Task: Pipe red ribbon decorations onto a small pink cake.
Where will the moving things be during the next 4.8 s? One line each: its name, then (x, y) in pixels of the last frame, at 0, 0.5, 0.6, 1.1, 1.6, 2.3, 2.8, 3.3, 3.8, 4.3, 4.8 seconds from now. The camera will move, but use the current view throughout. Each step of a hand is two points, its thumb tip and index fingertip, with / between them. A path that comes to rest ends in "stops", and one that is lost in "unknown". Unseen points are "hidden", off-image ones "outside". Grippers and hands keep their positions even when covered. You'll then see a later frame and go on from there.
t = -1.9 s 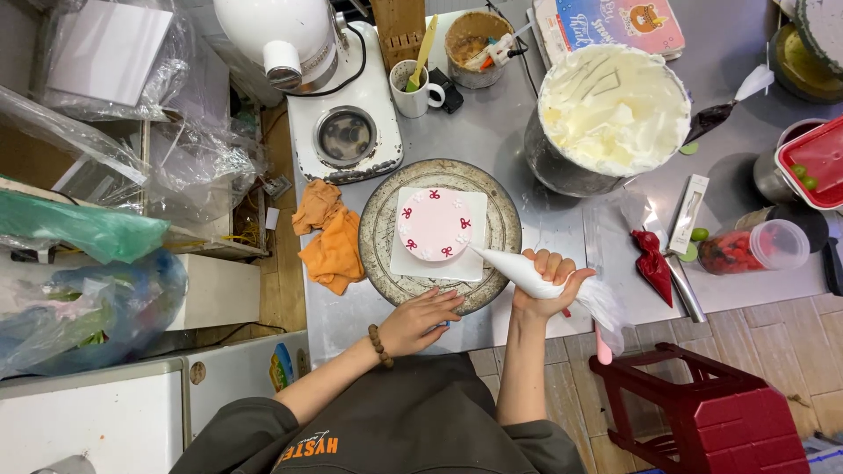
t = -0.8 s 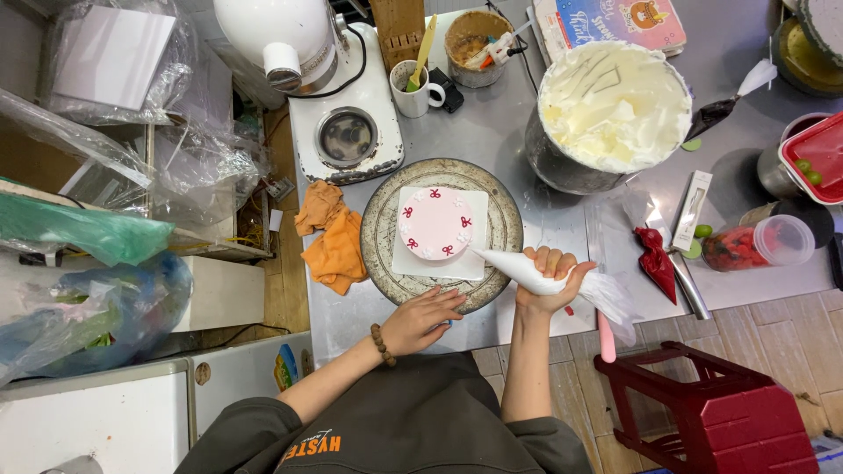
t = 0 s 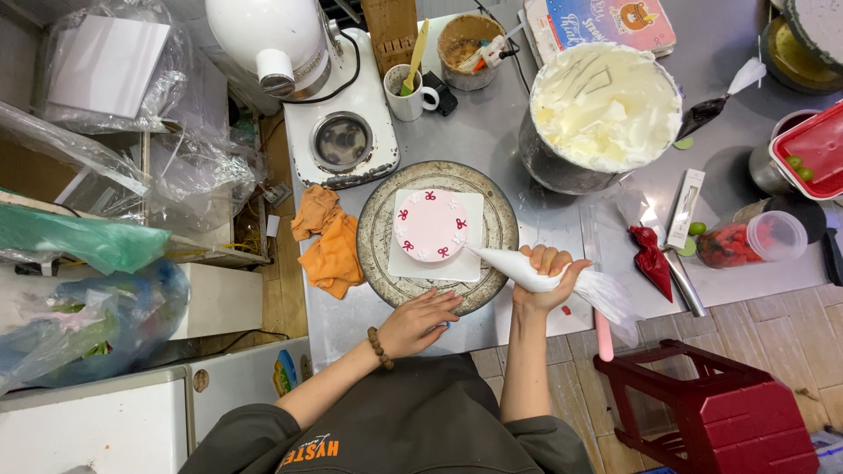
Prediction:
white piping bag: (529, 271) (528, 271) (529, 269) (529, 267) (529, 268) (566, 277) (550, 302) (542, 345) (588, 273) (508, 274) (561, 260)
round metal cake turntable: (437, 238) (437, 238) (437, 238) (437, 238) (437, 238) (437, 228) (432, 222) (417, 222) (424, 229) (421, 230) (418, 224)
small pink cake on white board: (431, 226) (431, 226) (431, 226) (431, 226) (431, 226) (438, 210) (438, 198) (422, 197) (426, 205) (421, 209) (423, 203)
left hand: (443, 329)/(455, 318) (444, 329)/(457, 319) (444, 328)/(457, 318) (444, 329)/(456, 319) (444, 329)/(456, 318) (384, 285)/(386, 279) (398, 302)/(403, 290) (397, 317)/(398, 317) (407, 309)/(409, 298) (398, 283)/(380, 261) (391, 278)/(387, 261)
right hand: (595, 264)/(555, 278) (597, 264)/(557, 277) (598, 264)/(558, 274) (598, 262)/(557, 276) (598, 263)/(556, 276) (611, 276)/(604, 261) (609, 283)/(580, 297) (604, 344)/(573, 338) (635, 241)/(606, 234) (509, 235)/(492, 233) (616, 245)/(588, 250)

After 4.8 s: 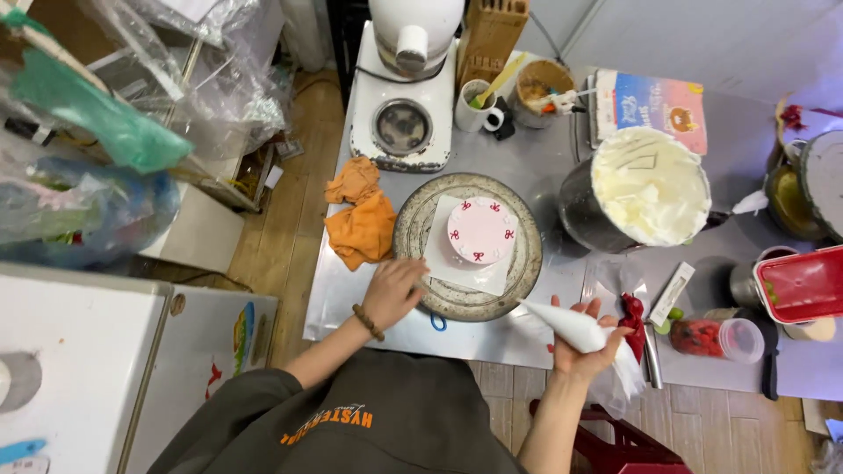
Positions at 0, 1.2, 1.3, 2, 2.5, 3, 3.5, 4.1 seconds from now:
white piping bag: (574, 328) (538, 329) (538, 326) (532, 318) stops
left hand: (420, 284)/(424, 268) (460, 387)/(494, 361) (455, 393)/(495, 366) (457, 374)/(489, 360) (458, 375)/(489, 360) (457, 377)/(488, 362) stops
right hand: (627, 333)/(602, 329) (593, 357)/(559, 349) (593, 352)/(557, 344) (589, 345)/(551, 333) stops

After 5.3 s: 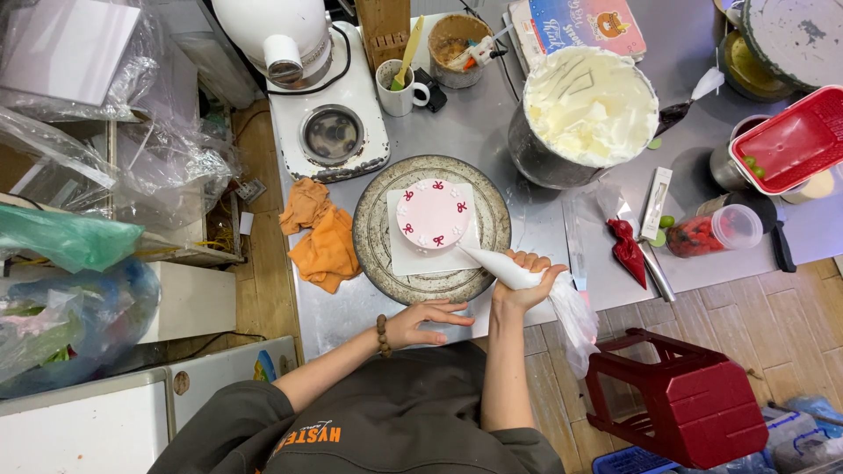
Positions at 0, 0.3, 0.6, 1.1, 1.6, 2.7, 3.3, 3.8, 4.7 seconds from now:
right hand: (571, 269)/(536, 277) (570, 267)/(535, 277) (572, 267)/(536, 279) (573, 270)/(538, 280) (573, 270)/(539, 279) (578, 272)/(549, 279) (579, 284)/(539, 288) stops

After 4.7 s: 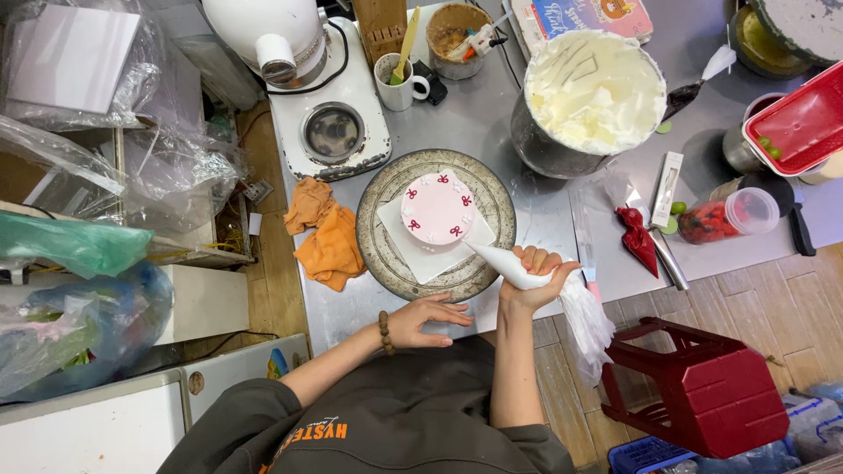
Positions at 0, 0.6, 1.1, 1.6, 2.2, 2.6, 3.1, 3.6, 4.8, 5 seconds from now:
left hand: (448, 346)/(468, 324) (448, 346)/(468, 325) (447, 345)/(468, 324) (448, 345)/(468, 324) (448, 346)/(468, 324) (448, 346)/(468, 324) (450, 345)/(469, 325) (450, 345)/(470, 324) (427, 315)/(438, 303) (434, 324)/(447, 310)

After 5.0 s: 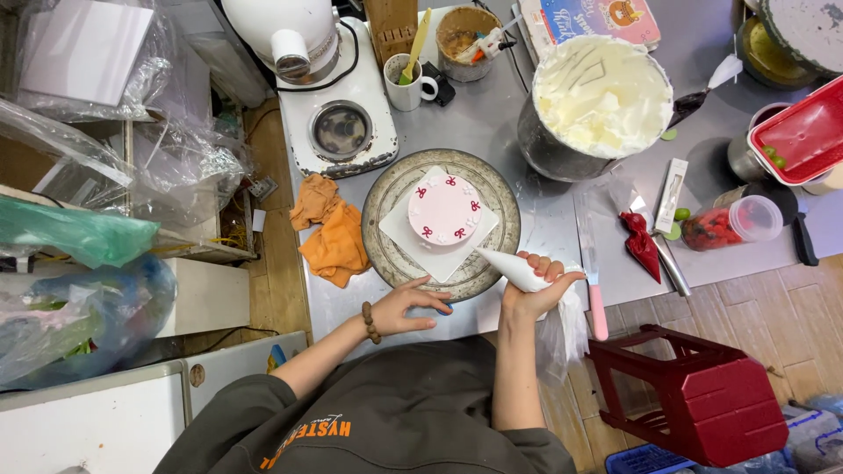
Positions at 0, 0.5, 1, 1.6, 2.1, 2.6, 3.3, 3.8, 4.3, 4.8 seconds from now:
left hand: (433, 326)/(446, 313) (449, 346)/(462, 332) stops

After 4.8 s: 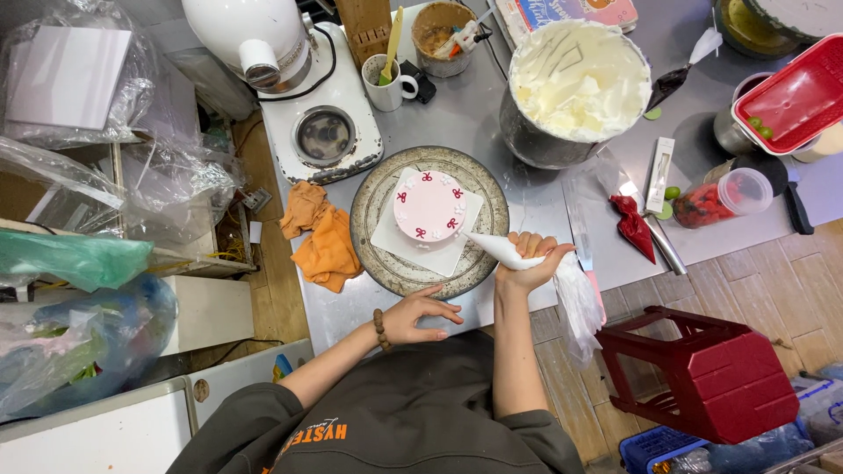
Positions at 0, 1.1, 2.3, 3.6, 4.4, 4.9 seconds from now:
white piping bag: (508, 253) (559, 276) (508, 252) stops
left hand: (444, 337)/(458, 323) (456, 326)/(463, 311) (465, 331)/(470, 318) stops
right hand: (579, 250)/(541, 258) (610, 284)/(575, 258) (569, 245)/(534, 260) stops

